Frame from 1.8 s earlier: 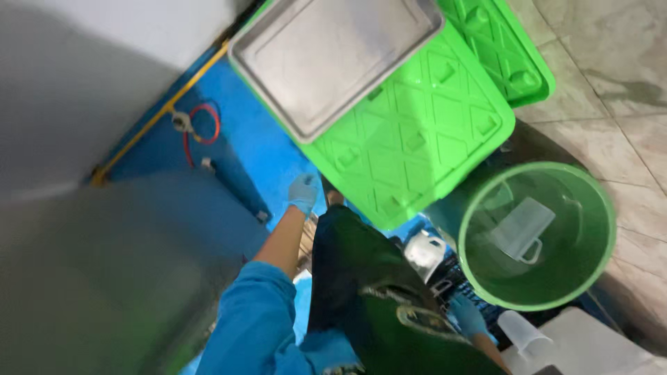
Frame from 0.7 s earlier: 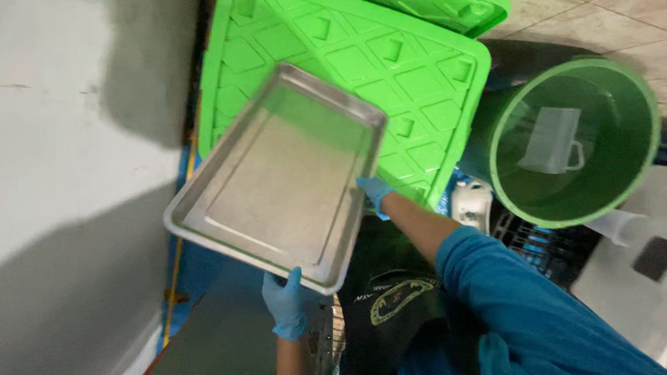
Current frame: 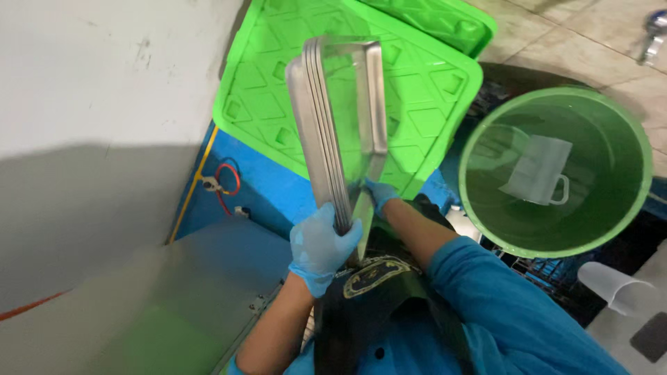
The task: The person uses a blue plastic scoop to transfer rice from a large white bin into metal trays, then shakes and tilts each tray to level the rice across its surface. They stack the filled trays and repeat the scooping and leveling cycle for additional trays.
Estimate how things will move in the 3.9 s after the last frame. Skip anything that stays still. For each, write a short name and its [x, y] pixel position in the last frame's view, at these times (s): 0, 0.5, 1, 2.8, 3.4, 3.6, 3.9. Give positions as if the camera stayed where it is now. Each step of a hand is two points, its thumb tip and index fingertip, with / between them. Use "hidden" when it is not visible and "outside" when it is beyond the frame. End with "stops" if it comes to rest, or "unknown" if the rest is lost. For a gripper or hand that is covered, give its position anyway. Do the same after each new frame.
stack of metal trays: [339, 135] [380, 156] [366, 164] [569, 200] stops
metal tray: [349, 135] [393, 161] [369, 165] [564, 197] stops
left hand: [358, 219]/[334, 224] [396, 277]/[378, 286] [337, 258]/[330, 252] [329, 202]/[331, 200] [289, 177]/[292, 170] [287, 171]/[291, 162] [280, 146]/[281, 152]
right hand: [361, 169]/[356, 177] [342, 176]/[335, 180] [395, 219]/[390, 217] [418, 226]/[425, 219] [380, 194]/[374, 193] [375, 204]/[372, 194] [371, 177]/[368, 178]

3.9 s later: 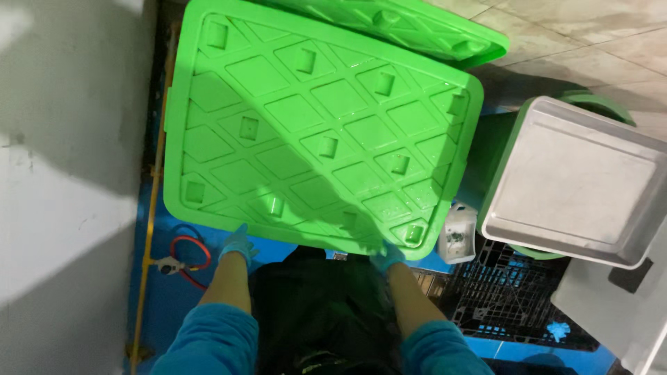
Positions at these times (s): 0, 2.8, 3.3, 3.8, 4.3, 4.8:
green plastic bin lid: [318, 130] [430, 61] stops
blue plastic scoop: hidden [370, 143] [370, 143] [378, 138] [337, 155] [336, 202]
left hand: [248, 215]/[247, 218] [249, 216]/[267, 220] [248, 218]/[264, 223] [251, 223]/[263, 224] [249, 221]/[263, 225] [245, 223]/[258, 226]

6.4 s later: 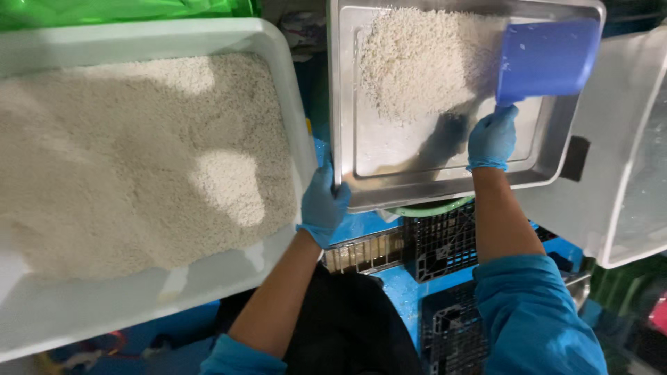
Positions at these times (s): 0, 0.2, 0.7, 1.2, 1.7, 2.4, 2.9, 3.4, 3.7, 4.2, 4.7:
metal tray: [459, 99] [444, 112] stops
blue plastic scoop: [547, 60] [573, 76] [175, 123] [202, 172] [229, 217] [272, 251] [492, 132] [579, 116] [295, 98] [141, 184] [154, 257]
left hand: [347, 182]/[334, 158] [329, 191]/[311, 162] [199, 275]/[188, 280] [209, 274]/[200, 275] [218, 280]/[204, 279] [256, 272]/[252, 258] [249, 260]/[240, 256] [239, 288]/[198, 267] [239, 284]/[202, 265] [234, 286]/[212, 269] [242, 283]/[218, 269]
right hand: [492, 110]/[508, 100] [514, 115]/[544, 96] [239, 170]/[235, 146] [241, 185]/[235, 167] [266, 233]/[274, 218] [309, 306]/[301, 290] [443, 187]/[452, 186] [515, 179]/[551, 159] [325, 161]/[335, 134] [186, 193]/[180, 178] [218, 251]/[222, 236]

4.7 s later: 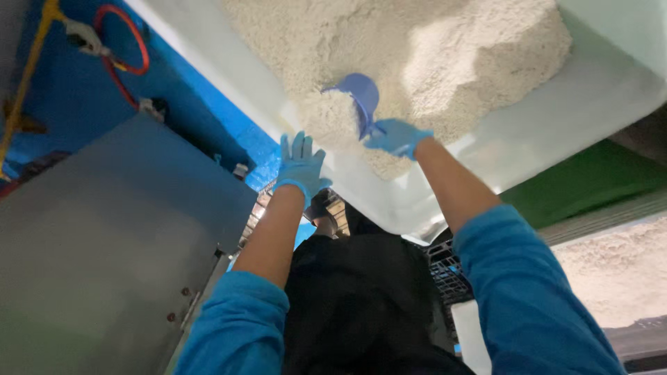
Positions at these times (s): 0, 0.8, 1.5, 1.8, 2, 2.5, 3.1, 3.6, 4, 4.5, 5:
metal tray: [620, 281] [620, 281] [620, 281] [620, 281] [620, 281] [620, 281] [617, 257] [616, 263] [559, 313] [516, 347] outside
blue plastic scoop: [349, 104] [385, 131] [608, 314] [621, 319] [472, 151] [409, 126] stops
left hand: [332, 181]/[324, 147] [326, 176]/[314, 140] [348, 160]/[345, 140] [298, 143]/[292, 134] [281, 155]/[275, 151] [445, 192]/[449, 178] [549, 173]/[540, 162] [567, 172]/[556, 160] [570, 214]/[544, 193] [548, 244]/[504, 232] [489, 285]/[458, 270]
right hand: [359, 147]/[365, 136] [426, 223]/[412, 210] [572, 326]/[589, 337] [572, 308]/[599, 326] [441, 206]/[471, 203] [418, 218]/[445, 208] [561, 316]/[562, 322] [577, 315]/[559, 314] [520, 349]/[505, 343] outside/[446, 371] outside

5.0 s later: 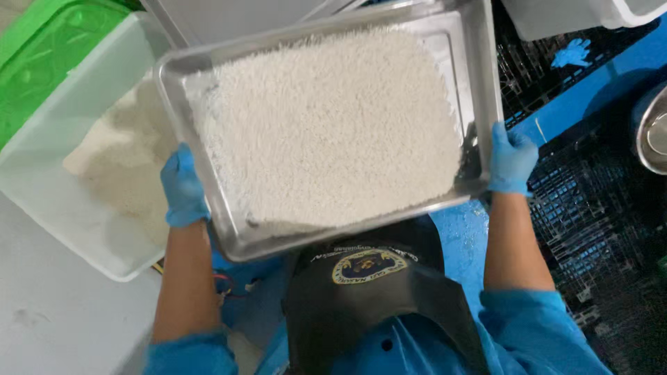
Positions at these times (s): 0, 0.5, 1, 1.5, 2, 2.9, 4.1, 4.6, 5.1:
metal tray: [331, 125] [422, 132] [436, 144] [445, 136] [452, 127] [455, 116] [423, 94] stops
left hand: [183, 148]/[194, 160] [303, 165]/[302, 177] [367, 172]/[368, 177] [405, 147]/[402, 149] [412, 133]/[398, 123] [414, 124]/[402, 109] [402, 134]/[397, 127] [270, 221]/[277, 226] [175, 215]/[183, 217]
right hand: [496, 122]/[496, 139] [546, 130]/[547, 145] [507, 156]/[509, 158] [508, 140]/[508, 138] [495, 140]/[514, 133] [479, 146]/[480, 149] [465, 155]/[469, 155] [367, 206]/[365, 200] [207, 156]/[207, 145]

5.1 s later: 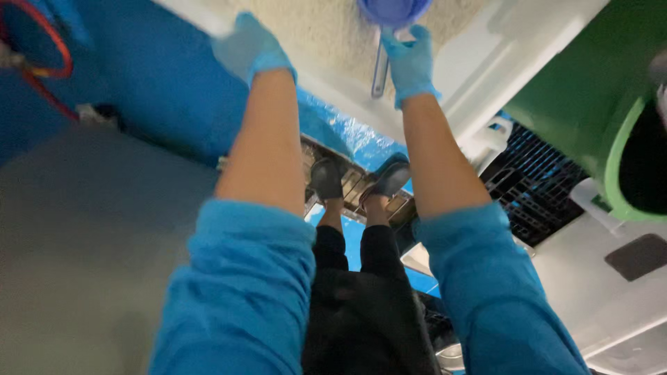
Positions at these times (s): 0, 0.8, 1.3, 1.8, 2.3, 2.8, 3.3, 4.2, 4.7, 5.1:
blue plastic scoop: [393, 10] outside outside outside outside outside outside outside [358, 2] [495, 43]
left hand: outside [233, 7]/[219, 41] [216, 28]/[226, 50] [215, 32]/[180, 39] [239, 15]/[224, 55] [282, 21]/[231, 43] [296, 12]/outside [301, 44]/[236, 39] [272, 48]/[243, 18] [272, 96]/[266, 67]

